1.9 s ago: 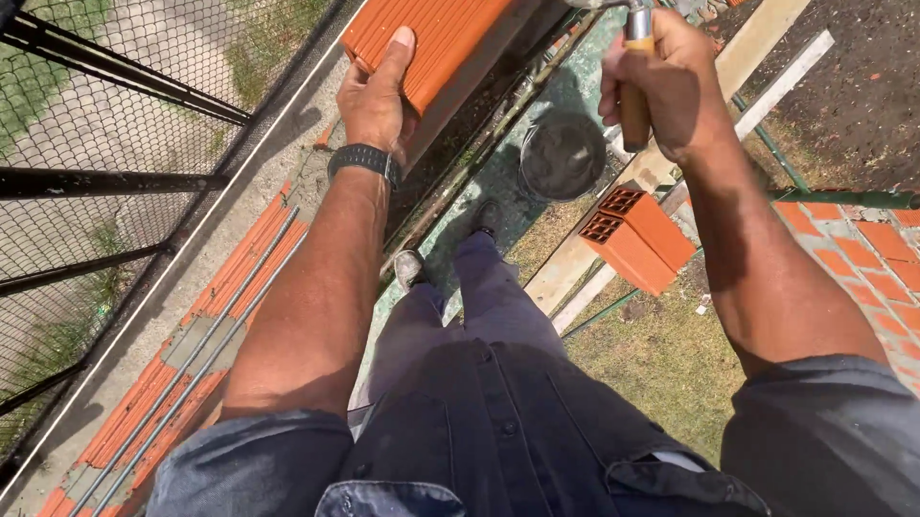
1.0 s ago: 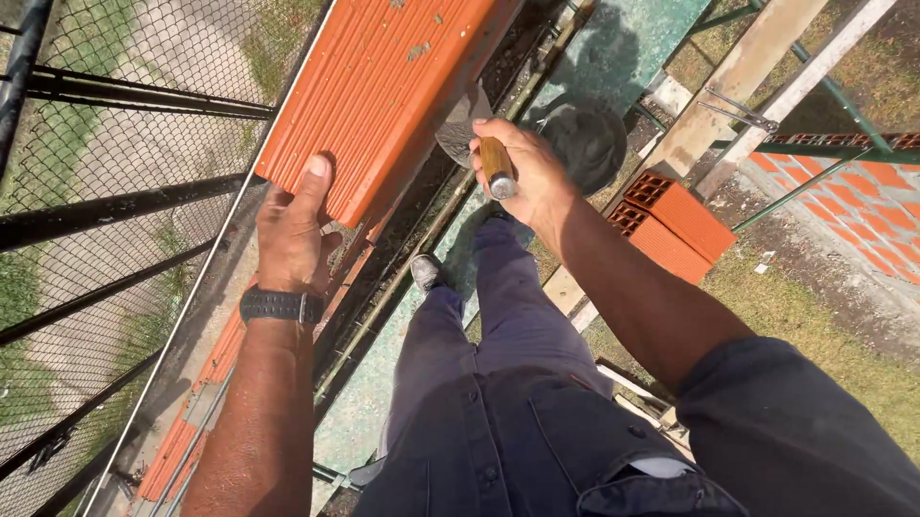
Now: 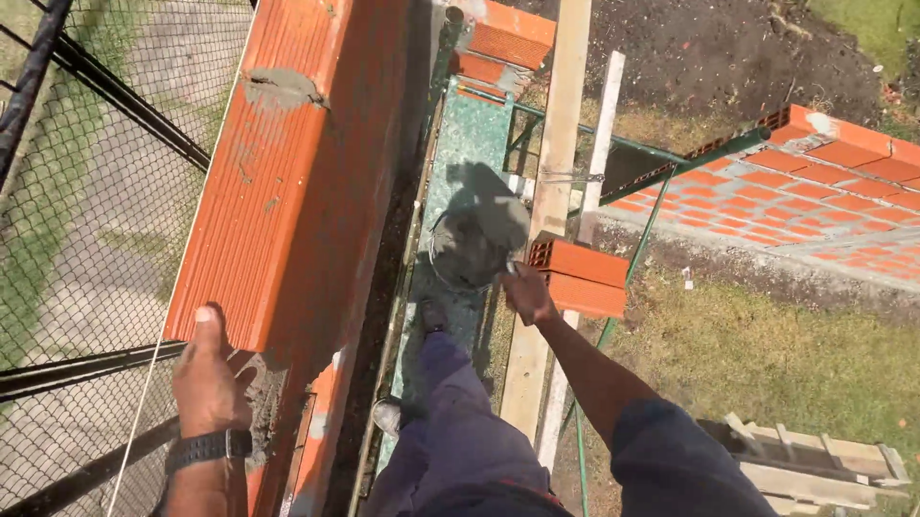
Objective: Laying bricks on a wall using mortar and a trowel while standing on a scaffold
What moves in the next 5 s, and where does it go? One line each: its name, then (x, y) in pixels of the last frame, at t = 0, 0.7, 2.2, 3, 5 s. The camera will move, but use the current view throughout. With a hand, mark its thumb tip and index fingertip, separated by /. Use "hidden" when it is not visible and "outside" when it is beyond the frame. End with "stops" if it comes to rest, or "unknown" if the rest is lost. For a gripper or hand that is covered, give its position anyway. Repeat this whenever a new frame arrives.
steel trowel with wooden handle: (503, 237) (318, 362) outside (245, 124) (177, 49)
orange hollow clay brick: (252, 215) (253, 244) (271, 211) (260, 222) (307, 181)
left hand: (207, 318)/(216, 331) (210, 303)/(219, 311) (304, 244)/(234, 220) (299, 236)/(236, 219) unknown
right hand: (513, 292)/(517, 279) (327, 372)/(325, 382) outside/(398, 14) (347, 129)/(371, 127) (173, 14)/outside

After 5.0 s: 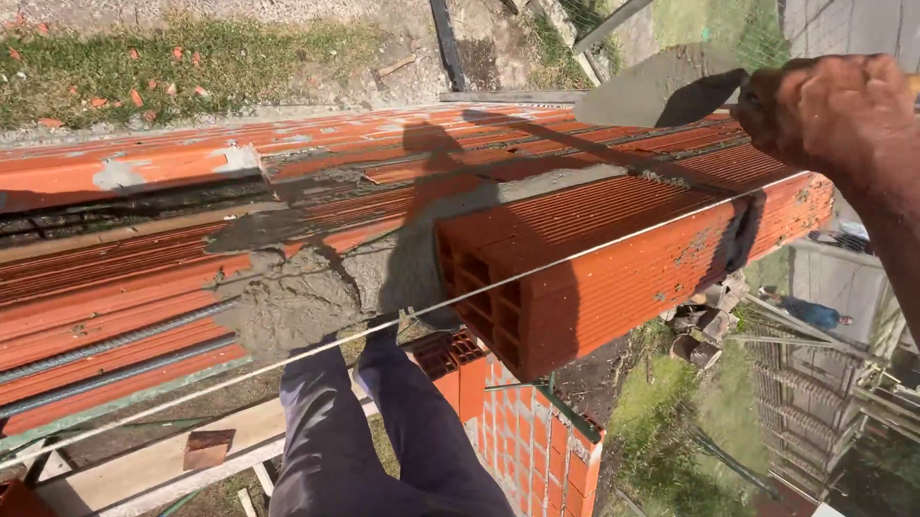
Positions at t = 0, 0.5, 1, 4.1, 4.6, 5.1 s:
steel trowel with wooden handle: (690, 89) (589, 134) (319, 223) (684, 96) (708, 172) (741, 277)
right hand: (742, 105)/(790, 103) (624, 131)/(656, 126) (390, 184)/(442, 192) (763, 88)/(747, 84) unknown

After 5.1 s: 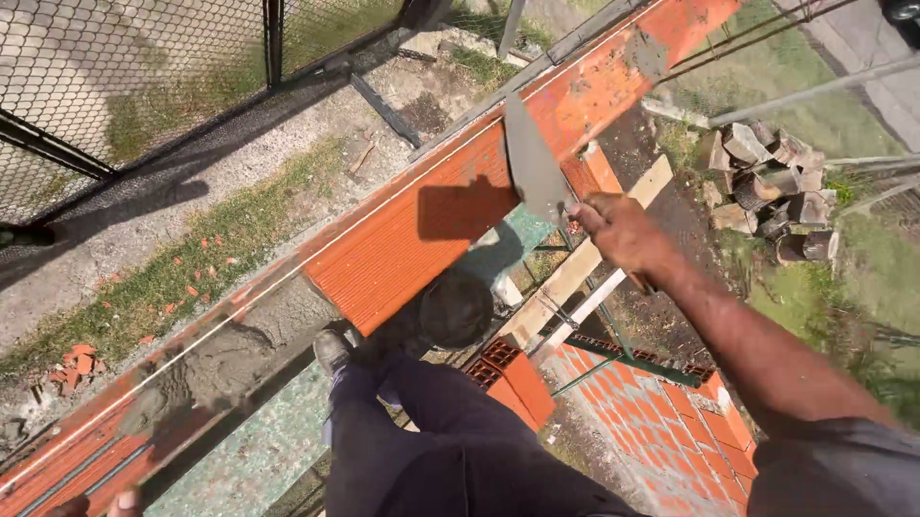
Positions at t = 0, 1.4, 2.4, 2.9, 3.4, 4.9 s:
steel trowel with wooden handle: (539, 172) (405, 300) (456, 347) (450, 319) (467, 337) (591, 200)
left hand: (199, 488)/(134, 457) (371, 304)/(377, 240) unknown
right hand: (583, 204)/(586, 233) (401, 309)/(403, 328) (462, 366)/(463, 383) (448, 340)/(449, 347) (463, 364)/(460, 378) (599, 259)/(623, 266)

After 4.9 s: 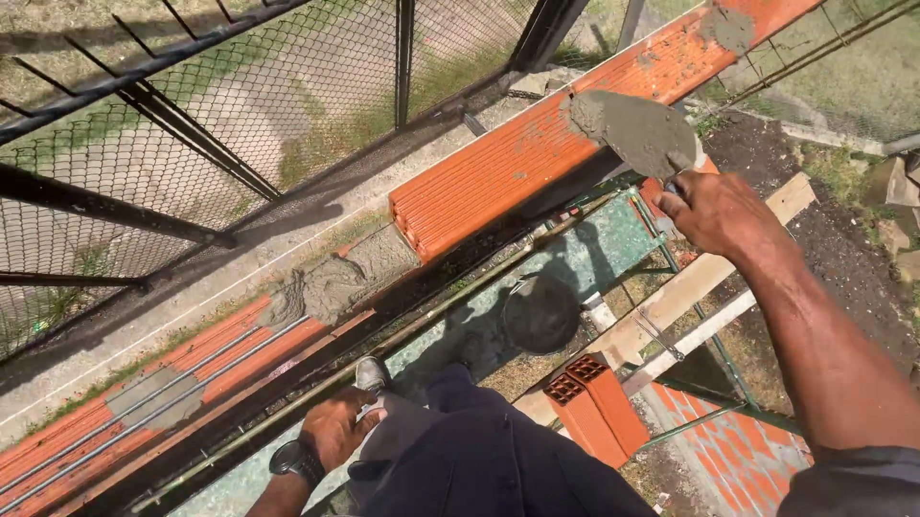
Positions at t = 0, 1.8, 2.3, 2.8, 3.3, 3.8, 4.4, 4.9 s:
steel trowel with wooden handle: (650, 139) (651, 133) (703, 95) (607, 138) (509, 200) (642, 213) (576, 365) (532, 381)
black mortar bucket: (540, 314) (540, 314) (540, 314) (540, 314) (540, 314) (540, 314) (540, 314) (535, 333)
left hand: (383, 413)/(376, 402) (355, 441)/(343, 433) (341, 450)/(328, 463) (325, 478)/(339, 454) (358, 452)/(348, 463) (363, 489)/(358, 464) (376, 466)/(352, 450) (315, 496)/(299, 434)
right hand: (659, 195)/(689, 208) (662, 189)/(698, 205) (758, 138)/(757, 158) (649, 164)/(671, 165) (562, 219)/(581, 221) (664, 253)/(677, 276) (550, 389)/(558, 390) (519, 350)/(517, 352)

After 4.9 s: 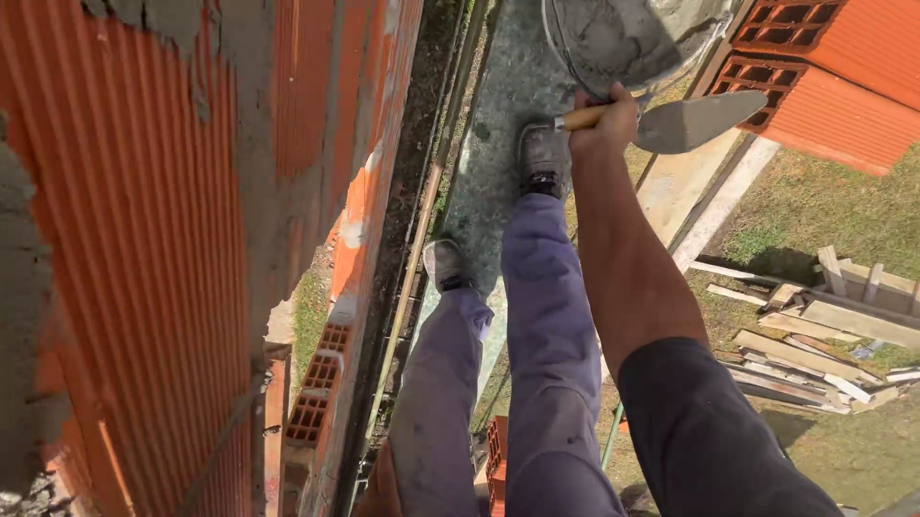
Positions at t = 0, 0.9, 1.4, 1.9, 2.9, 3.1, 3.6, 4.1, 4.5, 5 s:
steel trowel with wooden handle: (668, 126) (653, 192) (582, 239) (504, 248) (489, 270) (511, 318) outside outside outside outside
black mortar bucket: (632, 32) (534, 207) (508, 219) stops
left hand: (448, 499)/(383, 431) outside/(393, 476) outside/(389, 488) outside/(388, 476) outside/(388, 490) outside/(388, 491) outside outside outside outside
right hand: (614, 88)/(612, 92) (584, 237)/(589, 245) (591, 292)/(609, 289) (521, 287)/(529, 283) (520, 297)/(523, 318) (546, 352)/(552, 375) outside outside outside outside

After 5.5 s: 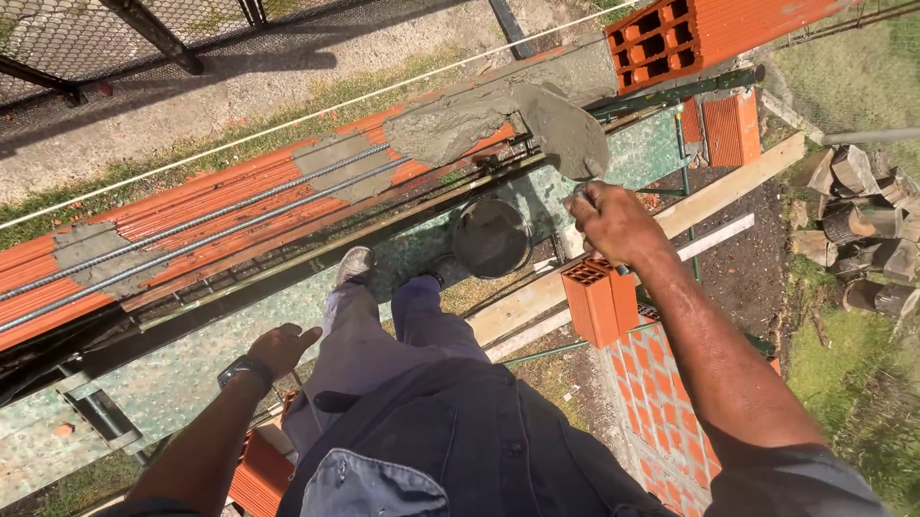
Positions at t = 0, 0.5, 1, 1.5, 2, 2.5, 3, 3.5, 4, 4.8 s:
steel trowel with wooden handle: (566, 136) (447, 169) (623, 97) (536, 141) (504, 89) (412, 185) (547, 155) (297, 249) (458, 284) (436, 483)
left hand: (306, 342)/(313, 335) (303, 338)/(308, 331) (310, 335)/(286, 339) (312, 332)/(293, 337) (280, 383)/(286, 373) (291, 370)/(288, 377) (214, 399)/(223, 388) (138, 388)/(128, 388) (217, 364)/(192, 350) (493, 364)/(480, 345)
right hand: (571, 202)/(577, 209) (461, 238)/(479, 238) (628, 164)/(637, 165) (554, 211)/(562, 214) (533, 160)/(551, 152) (442, 252)/(449, 241) (544, 187)/(528, 206) (313, 292)/(301, 297) (474, 321)/(464, 337) (399, 500)/(398, 507)

